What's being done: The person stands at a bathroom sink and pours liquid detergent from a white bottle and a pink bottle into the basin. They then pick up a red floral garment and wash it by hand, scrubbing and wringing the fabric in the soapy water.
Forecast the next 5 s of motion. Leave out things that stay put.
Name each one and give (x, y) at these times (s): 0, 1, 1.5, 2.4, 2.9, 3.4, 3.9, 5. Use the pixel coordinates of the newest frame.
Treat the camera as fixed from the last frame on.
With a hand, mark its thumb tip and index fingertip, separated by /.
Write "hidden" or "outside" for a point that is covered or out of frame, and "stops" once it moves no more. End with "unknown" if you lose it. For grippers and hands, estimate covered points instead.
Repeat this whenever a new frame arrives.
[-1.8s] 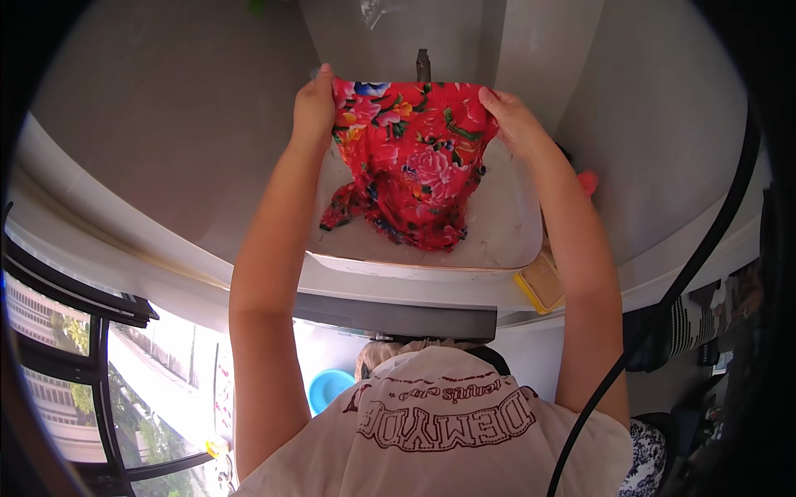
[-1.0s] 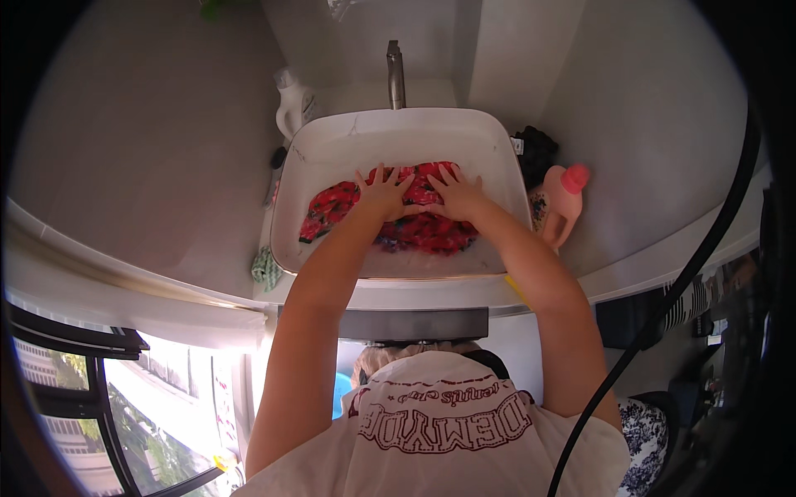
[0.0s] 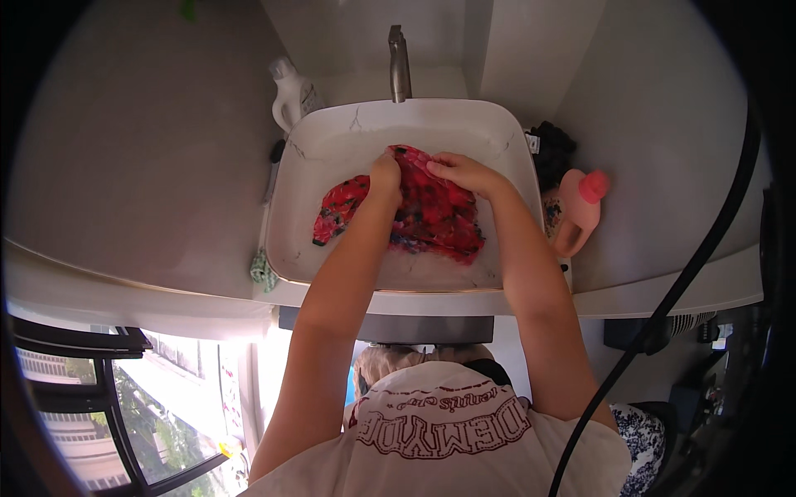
red floral garment: (420, 205) (428, 198) (432, 191) (416, 183) (432, 178) (423, 193) (385, 200) (394, 176)
left hand: (388, 146)/(403, 152) (382, 118)/(419, 134) (412, 129)/(420, 141) (347, 125)/(388, 119) (397, 127)/(381, 109) (416, 129)/(427, 130) (394, 129)/(409, 143) (330, 119)/(352, 115)
right hand: (431, 159)/(430, 169) (441, 150)/(436, 156) (453, 121)/(458, 130) (446, 149)/(442, 161) (470, 117)/(455, 119) (438, 124)/(429, 140) (396, 158)/(416, 169) (429, 172)/(425, 169)

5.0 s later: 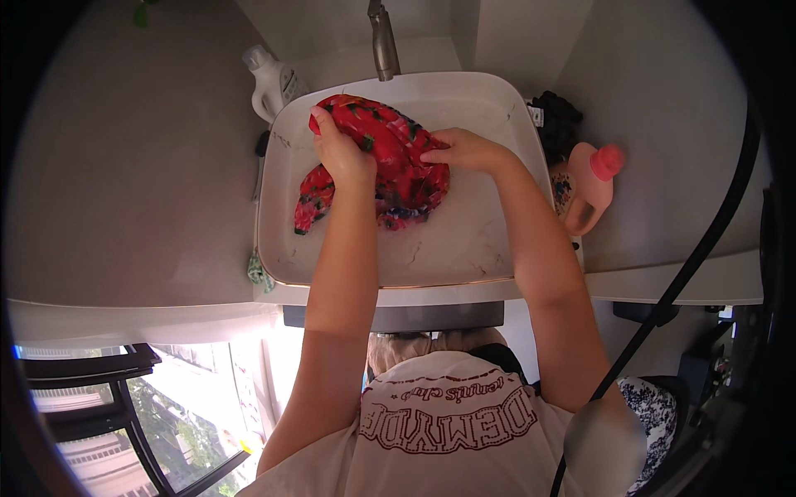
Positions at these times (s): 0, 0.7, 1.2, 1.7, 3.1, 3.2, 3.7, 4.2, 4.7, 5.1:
red floral garment: (386, 162) (427, 166) (419, 190) (408, 164) (426, 180) (424, 172) (433, 159) (412, 200) (403, 166) (419, 151)
left hand: (309, 108)/(333, 101) (424, 116)/(418, 120) (405, 119)/(422, 124) (358, 108)/(381, 100) (412, 120)/(430, 126) (403, 115)/(424, 121) (415, 116)/(420, 120) (392, 115)/(405, 129) (354, 101)/(382, 109) (378, 102)/(387, 106)
right hand: (424, 154)/(419, 150) (450, 89)/(450, 106) (394, 128)/(415, 136) (431, 129)/(431, 138) (416, 104)/(429, 123) (419, 107)/(428, 126) (453, 85)/(444, 98) (375, 152)/(401, 158) (425, 149)/(427, 146) (471, 97)/(455, 94)

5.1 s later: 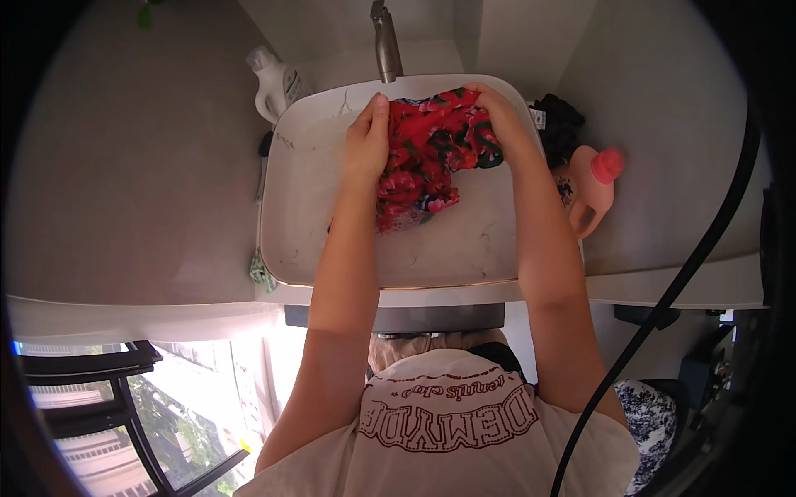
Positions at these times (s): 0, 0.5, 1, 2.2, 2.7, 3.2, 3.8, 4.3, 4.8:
red floral garment: (420, 153) (419, 169) (424, 187) (404, 203) (429, 183) (425, 172) (425, 191) stops
left hand: (381, 104)/(389, 108) (401, 119)/(409, 118) (412, 126)/(428, 131) (385, 123)/(405, 132) (422, 127)/(428, 116) (377, 105)/(390, 113) (411, 126)/(424, 126) (418, 118)/(439, 127) (406, 113)/(420, 120)
right hand: (473, 99)/(457, 96) (424, 112)/(432, 112) (416, 111)/(430, 124) (373, 156)/(390, 156) (458, 86)/(447, 108) (456, 101)/(452, 108) (412, 125)/(414, 119) (431, 105)/(429, 109) (436, 108)/(436, 96)

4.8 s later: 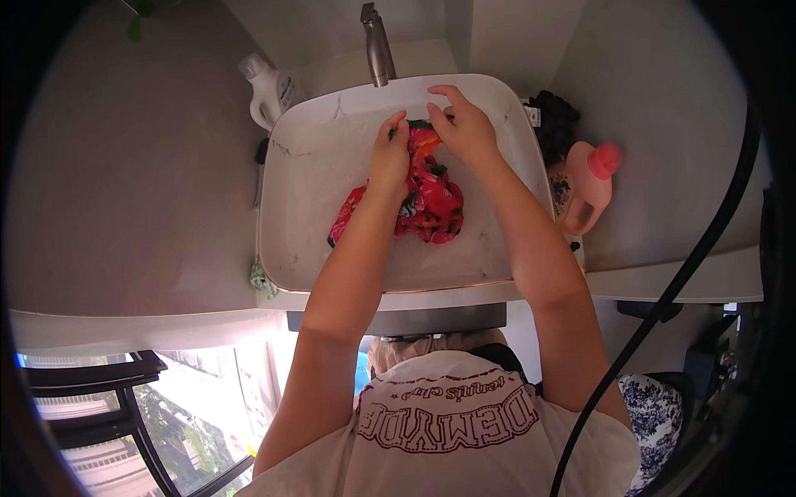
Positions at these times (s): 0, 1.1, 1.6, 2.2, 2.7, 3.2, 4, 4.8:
red floral garment: (423, 193) (406, 159) (415, 177) (408, 206) (412, 174) (417, 171) (424, 205) (415, 171)
left hand: (398, 117)/(413, 123) (339, 120)/(343, 109) (393, 109)/(399, 114) (376, 129)/(397, 136) (361, 111)/(393, 114) (356, 111)/(356, 112) (402, 123)/(417, 128) (348, 113)/(362, 106)
right hand: (427, 110)/(427, 98) (440, 102)/(425, 107) (422, 133)/(415, 136) (359, 172)/(386, 173) (424, 115)/(423, 139) (446, 95)/(430, 105) (383, 134)/(407, 142) (433, 131)/(433, 137)

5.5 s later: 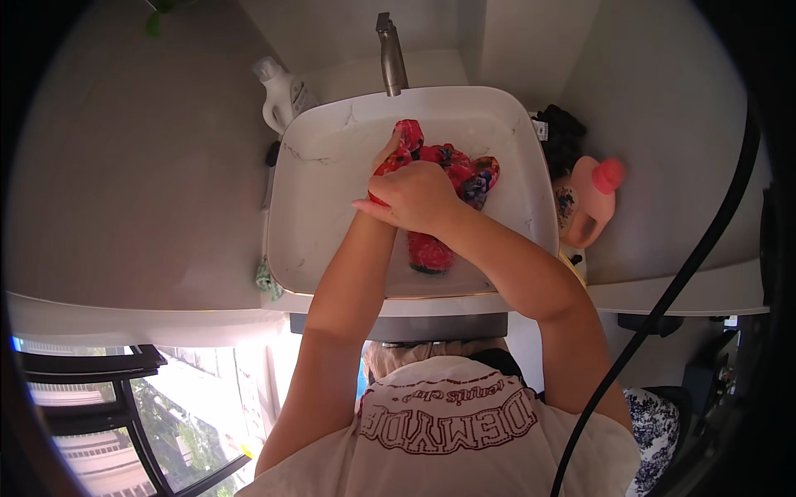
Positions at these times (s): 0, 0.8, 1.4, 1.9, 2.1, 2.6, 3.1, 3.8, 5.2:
red floral garment: (442, 193) (430, 184) (433, 185) (439, 174) (443, 188) (439, 207) (445, 204) (440, 169) (445, 201)
left hand: (392, 126)/(416, 129) (349, 119)/(381, 107) (364, 125)/(375, 120) (386, 119)/(362, 115) (450, 140)/(439, 125) (399, 122)/(416, 138) (432, 133)/(450, 140) (381, 117)/(389, 106) (422, 124)/(430, 131)
right hand: (365, 204)/(395, 198) (438, 147)/(441, 141) (463, 142)/(449, 136) (502, 89)/(484, 82) (474, 98)/(458, 93) (394, 162)/(412, 161) (438, 117)/(445, 138) (483, 89)/(465, 91) (443, 116)/(456, 128)

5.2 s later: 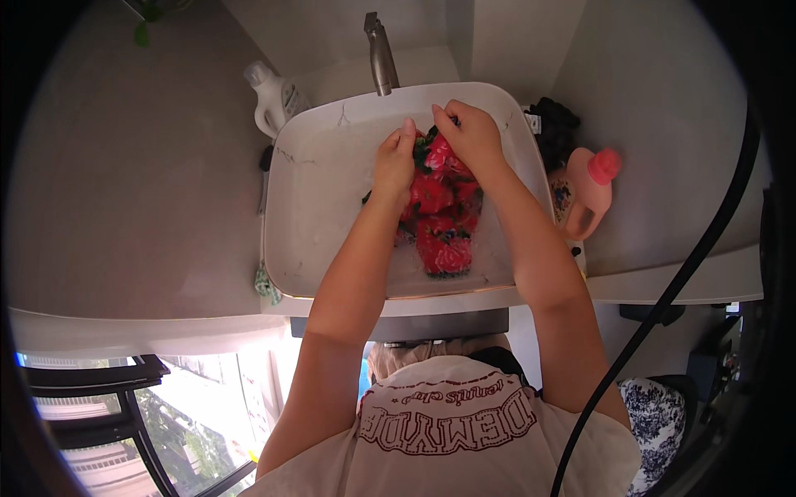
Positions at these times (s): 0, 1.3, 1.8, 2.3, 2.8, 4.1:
red floral garment: (439, 199) (431, 167) (436, 179) (441, 196) (441, 191) (411, 185)
left hand: (412, 123)/(420, 129) (357, 120)/(364, 127) (392, 129)/(387, 110) (426, 139)/(437, 129) (398, 143)/(413, 143) (368, 153)/(345, 149)
right hand: (432, 113)/(446, 125) (480, 98)/(464, 87) (468, 92)/(451, 111) (439, 119)/(428, 125) (361, 208)/(381, 208) (421, 145)/(447, 130)

